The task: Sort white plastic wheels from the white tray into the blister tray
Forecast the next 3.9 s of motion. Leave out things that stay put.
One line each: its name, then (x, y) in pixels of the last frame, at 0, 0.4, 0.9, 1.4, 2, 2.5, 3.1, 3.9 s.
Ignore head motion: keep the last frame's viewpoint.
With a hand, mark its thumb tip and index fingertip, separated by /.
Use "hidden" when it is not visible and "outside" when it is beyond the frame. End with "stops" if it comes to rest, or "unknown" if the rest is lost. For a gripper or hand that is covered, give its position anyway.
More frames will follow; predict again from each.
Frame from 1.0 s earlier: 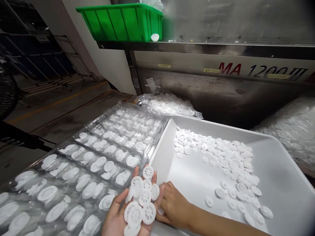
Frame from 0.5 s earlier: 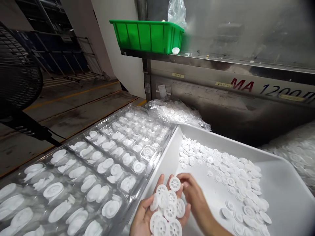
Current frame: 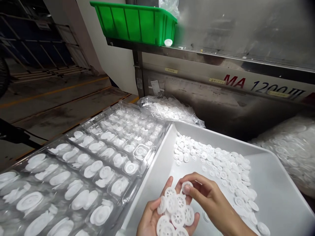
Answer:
handful of white plastic wheels: (175, 212) (147, 212) (167, 213) (168, 217) (149, 219) (162, 221) (165, 226) outside
small white plastic wheel: (187, 187) (175, 217) hidden hidden (177, 220) hidden hidden hidden
left hand: (164, 198)/(170, 180) (132, 195)/(147, 173) (158, 194)/(165, 176) (160, 196)/(164, 178) (140, 201)/(147, 179) (150, 203)/(159, 181) (155, 204)/(165, 184) (167, 207)/(173, 188)
right hand: (186, 182)/(181, 184) (173, 215)/(172, 216) (178, 219)/(171, 191) (173, 206)/(168, 192) (180, 191)/(185, 202) (178, 199)/(175, 195) (175, 193)/(180, 206) (184, 232)/(175, 226)

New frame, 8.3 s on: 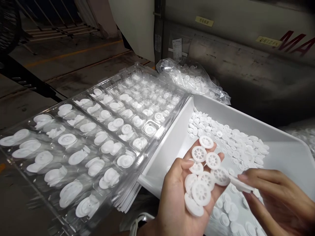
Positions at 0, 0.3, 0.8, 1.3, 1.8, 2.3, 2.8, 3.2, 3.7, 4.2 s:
handful of white plastic wheels: (203, 176) (210, 184) (218, 183) (220, 180) (226, 183) (232, 186) (227, 185) (243, 181) (258, 193) (247, 189)
left hand: (193, 156)/(202, 142) (202, 166)/(213, 150) (206, 170)/(220, 152) (206, 166)/(221, 150) (209, 189)/(225, 152) (214, 189)/(233, 155) (195, 161)/(227, 151) (231, 175)/(240, 156) (271, 201)/(264, 161) (241, 181)/(215, 156)
right hand: (248, 191)/(245, 182) (250, 183)/(243, 170) (251, 184)/(247, 170) (242, 182)/(244, 164) (256, 185)/(253, 157) unknown

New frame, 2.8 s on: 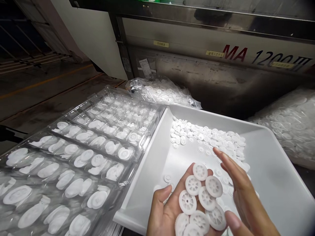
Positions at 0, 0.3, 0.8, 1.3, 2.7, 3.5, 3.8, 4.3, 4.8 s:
handful of white plastic wheels: (200, 202) (210, 195) (226, 204) (221, 200) (203, 211) (204, 200) (202, 198) (204, 198) (195, 209)
left hand: (170, 181)/(195, 165) (198, 193)/(205, 168) (234, 211)/(217, 173) (211, 194)/(188, 171) (194, 185)/(190, 171) (194, 182)/(184, 164) (186, 179)/(183, 166) (194, 182)/(185, 169) (184, 191)/(184, 171)
right hand: (227, 195)/(224, 156) (227, 179)/(218, 148) (230, 173)/(220, 161) (225, 171)/(224, 167) (259, 179)/(252, 189) (220, 174)/(218, 176) (226, 173)/(220, 177) (228, 175)/(225, 180) (224, 176)/(225, 180)

